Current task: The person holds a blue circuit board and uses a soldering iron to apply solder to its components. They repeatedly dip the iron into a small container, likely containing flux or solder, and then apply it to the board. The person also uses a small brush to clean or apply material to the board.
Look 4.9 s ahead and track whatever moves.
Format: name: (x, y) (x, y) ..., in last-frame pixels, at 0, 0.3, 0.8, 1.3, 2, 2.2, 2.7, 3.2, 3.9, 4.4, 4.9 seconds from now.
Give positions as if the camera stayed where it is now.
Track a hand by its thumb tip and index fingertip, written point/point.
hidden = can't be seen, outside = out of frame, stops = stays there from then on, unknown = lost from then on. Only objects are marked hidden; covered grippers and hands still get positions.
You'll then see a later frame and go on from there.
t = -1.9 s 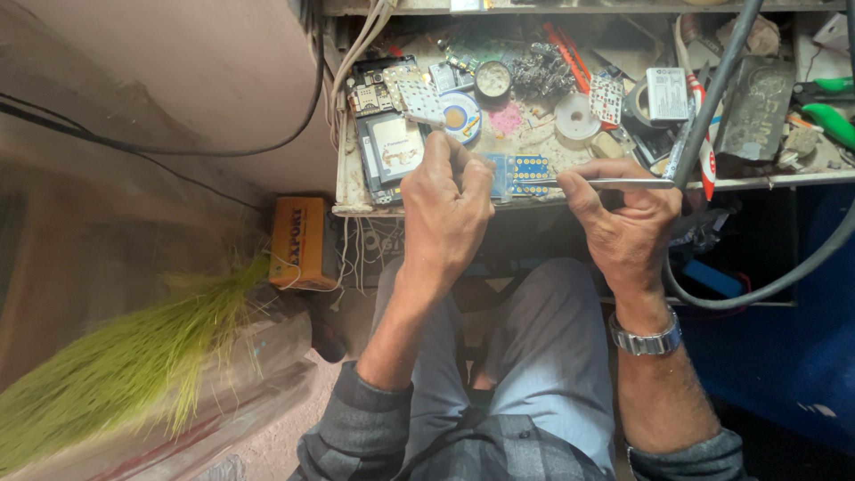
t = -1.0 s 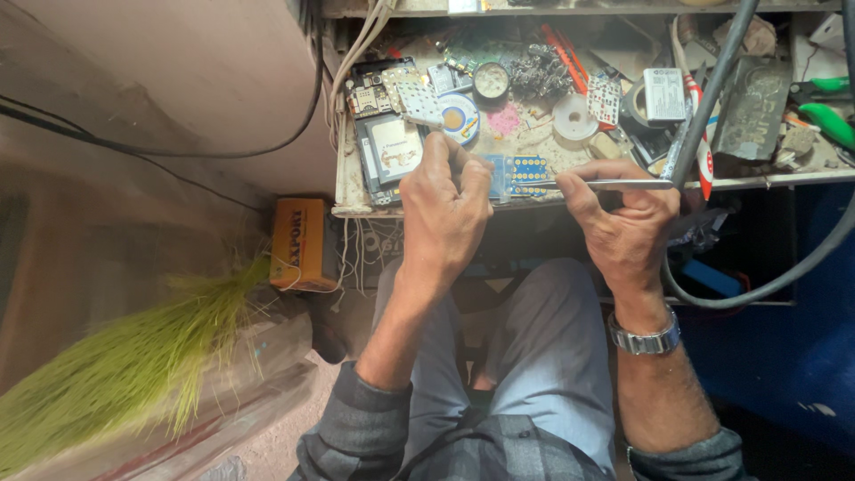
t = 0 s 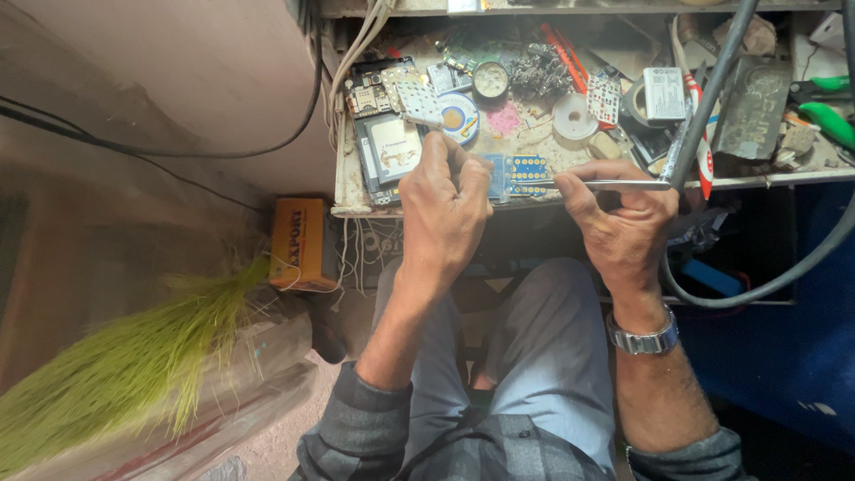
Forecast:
metal tweezers: (592, 184) (589, 186) (596, 184) (590, 185) (592, 185) (592, 186) (593, 187) (592, 187) (599, 191) (627, 228) hidden
left hand: (476, 154)/(465, 171) (476, 155)/(465, 172) (475, 153)/(465, 170) (476, 153)/(465, 170) (477, 155)/(468, 170) (477, 154)/(466, 171) (477, 157)/(466, 171) (477, 156)/(464, 171) (480, 160)/(465, 168) (511, 165)/(475, 151) (527, 167)/(479, 162)
right hand: (559, 175)/(569, 170) (556, 178)/(569, 174) (564, 176)/(575, 174) (558, 177)/(572, 175) (559, 178)/(571, 174) (561, 178)/(572, 175) (561, 177)/(571, 176) (558, 178)/(572, 177) (569, 180)/(579, 182) (621, 209)/(597, 220) (499, 238)/(503, 207)

